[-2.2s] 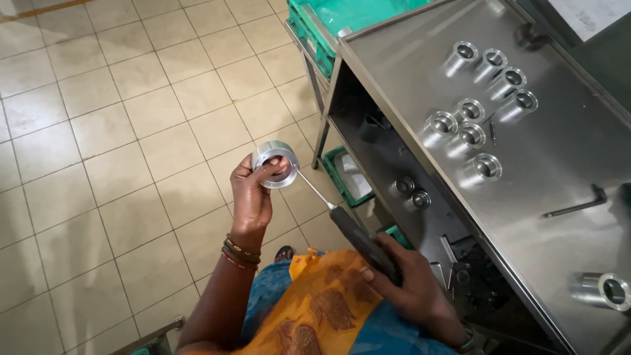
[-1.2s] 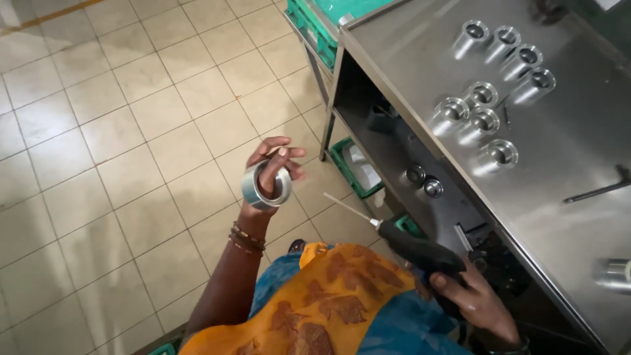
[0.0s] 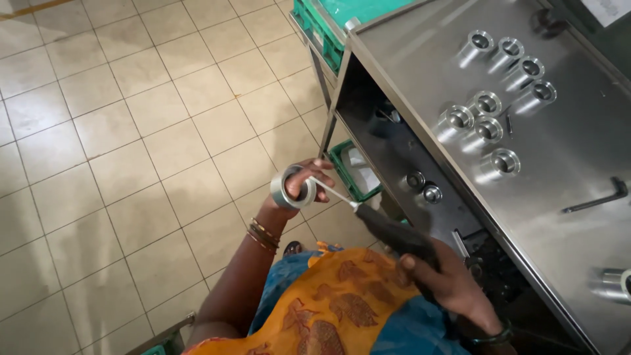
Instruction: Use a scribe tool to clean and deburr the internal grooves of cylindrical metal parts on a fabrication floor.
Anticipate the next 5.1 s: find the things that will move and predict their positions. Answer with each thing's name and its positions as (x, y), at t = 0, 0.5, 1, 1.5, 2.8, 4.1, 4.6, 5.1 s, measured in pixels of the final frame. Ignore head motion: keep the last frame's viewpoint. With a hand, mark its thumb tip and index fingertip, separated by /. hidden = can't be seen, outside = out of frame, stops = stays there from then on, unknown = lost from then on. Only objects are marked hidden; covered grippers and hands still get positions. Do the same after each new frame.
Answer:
black air blow gun with thin nozzle: (392, 234) (394, 243) (400, 264) (502, 286) (526, 344) (400, 215) (392, 215) (389, 220)
machined metal ring: (293, 187) (293, 180) (318, 181) (445, 185) (526, 167) stops
machined metal ring: (617, 286) (617, 286) (617, 286) (617, 286) outside (342, 163) (330, 155) (328, 153)
left hand: (315, 169)/(331, 170) (313, 155)/(324, 156) (334, 160)/(337, 160) (440, 182)/(442, 167) (620, 284)/outside (339, 174)/(337, 166) (324, 159)/(323, 154) (323, 157)/(322, 150)
right hand: (403, 260)/(394, 255) (403, 268)/(398, 267) (411, 293)/(399, 280) (499, 313)/(482, 301) outside (404, 232)/(402, 237) (395, 236)/(396, 220) (390, 242)/(398, 220)

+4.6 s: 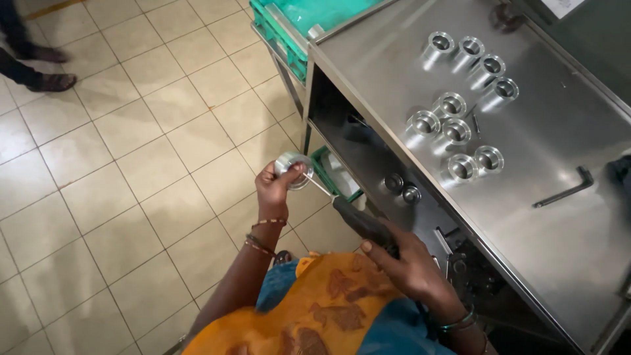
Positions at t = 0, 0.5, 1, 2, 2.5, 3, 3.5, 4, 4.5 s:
black air blow gun with thin nozzle: (361, 222) (358, 228) (357, 227) (365, 236) (364, 237) (376, 234) (372, 232) (366, 222) (361, 222)
machined metal ring: (294, 170) (290, 170) (286, 167) (299, 161) (297, 157) (298, 162) (300, 157) (293, 162) (294, 166)
left hand: (294, 169)/(293, 164) (291, 169)/(290, 162) (290, 165)/(288, 160) (300, 158)/(298, 149) (295, 155)/(293, 146) (297, 159)/(296, 152) (300, 155)/(296, 154) (293, 160)/(290, 155) (300, 170)/(296, 162)
right hand: (364, 244)/(367, 225) (359, 251)/(368, 226) (362, 249)/(360, 232) (366, 264)/(370, 248) (369, 265)/(378, 238) (377, 261)/(389, 234) (373, 256)/(379, 246) (370, 250)/(370, 243) (363, 247)/(364, 240)

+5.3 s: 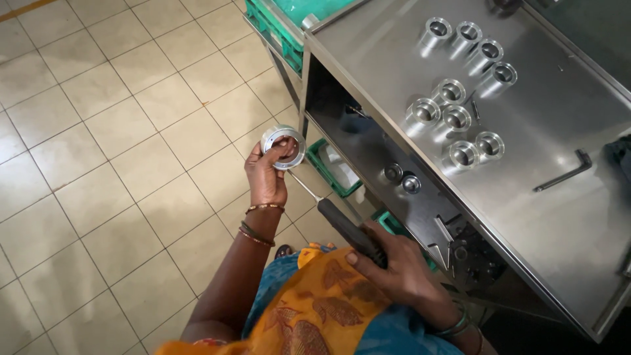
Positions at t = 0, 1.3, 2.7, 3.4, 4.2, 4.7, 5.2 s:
black air blow gun with thin nozzle: (349, 229) (364, 229) (355, 231) (368, 228) stops
machined metal ring: (282, 147) (281, 150) (285, 141) (297, 150) (298, 150) (288, 149) (286, 149)
left hand: (284, 146)/(280, 138) (285, 150)/(280, 142) (288, 141)/(284, 131) (298, 157)/(296, 143) (303, 157)/(300, 144) (288, 148)/(285, 139) (284, 146)/(283, 138)
right hand: (350, 257)/(360, 238) (366, 260)/(374, 237) (360, 263)/(366, 240) (375, 263)/(378, 235) (371, 261)/(375, 238) (370, 262)/(380, 232) (369, 262)/(378, 238)

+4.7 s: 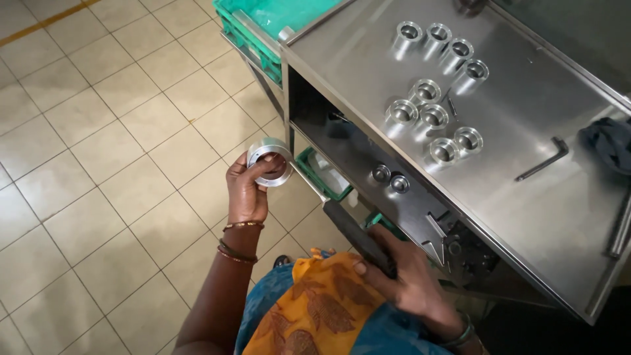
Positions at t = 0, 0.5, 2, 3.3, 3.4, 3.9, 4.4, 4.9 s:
black air blow gun with thin nozzle: (356, 236) (354, 236) (346, 245) (365, 242) (364, 242) (363, 241) (348, 248) (350, 248)
right hand: (358, 265)/(367, 235) (357, 265)/(365, 241) (351, 277)/(358, 253) (367, 277)/(372, 251) (370, 274)/(372, 254) (365, 274)/(370, 253) (357, 282)/(360, 263) (358, 283)/(363, 262)

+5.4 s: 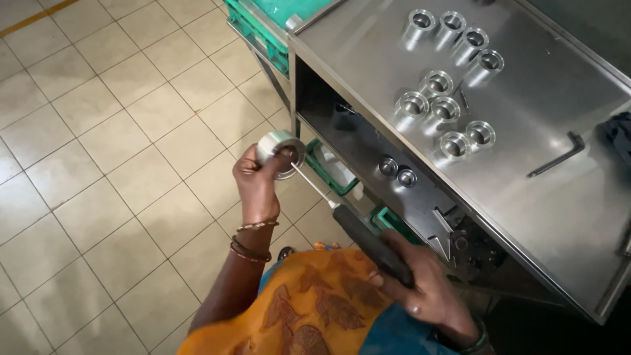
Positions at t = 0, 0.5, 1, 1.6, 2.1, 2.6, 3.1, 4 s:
black air blow gun with thin nozzle: (369, 242) (355, 244) (373, 239) (376, 240) (416, 251) (393, 267) (390, 247) (404, 274)
machined metal ring: (281, 154) (277, 147) (285, 152) (276, 152) (262, 180) (276, 196) (285, 197) (296, 196)
left hand: (288, 155)/(283, 148) (274, 147)/(272, 137) (294, 155)/(286, 150) (277, 152)/(273, 142) (276, 149)/(269, 142) (285, 190)/(308, 162) (311, 175)/(322, 173) (318, 167)/(321, 167)
right hand: (379, 276)/(376, 257) (359, 277)/(363, 251) (380, 275)/(378, 252) (378, 271)/(383, 255) (440, 287)/(414, 267) (418, 300)/(399, 278) (407, 277)/(392, 254) (420, 308)/(410, 295)

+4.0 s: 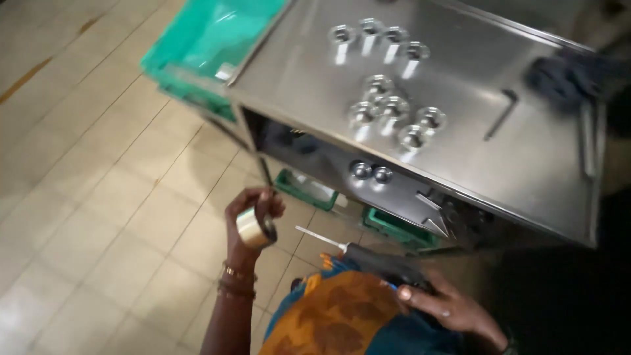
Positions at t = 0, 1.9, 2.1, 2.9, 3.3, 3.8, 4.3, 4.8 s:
machined metal ring: (255, 228) (453, 298) (367, 268) (231, 188) (195, 113) (222, 61) (242, 40) (241, 39)
small metal scribe tool: (377, 92) (377, 92) (377, 92) (377, 92) (377, 92) (312, 47) (299, 29) (274, 25)
left hand: (267, 193)/(272, 192) (476, 274)/(482, 286) (388, 241)/(395, 254) (239, 164)/(250, 166) (205, 102)/(213, 94) (221, 60)/(222, 53) (241, 26)/(245, 38) (237, 25)/(242, 35)
right hand: (402, 291)/(392, 282) outside unknown

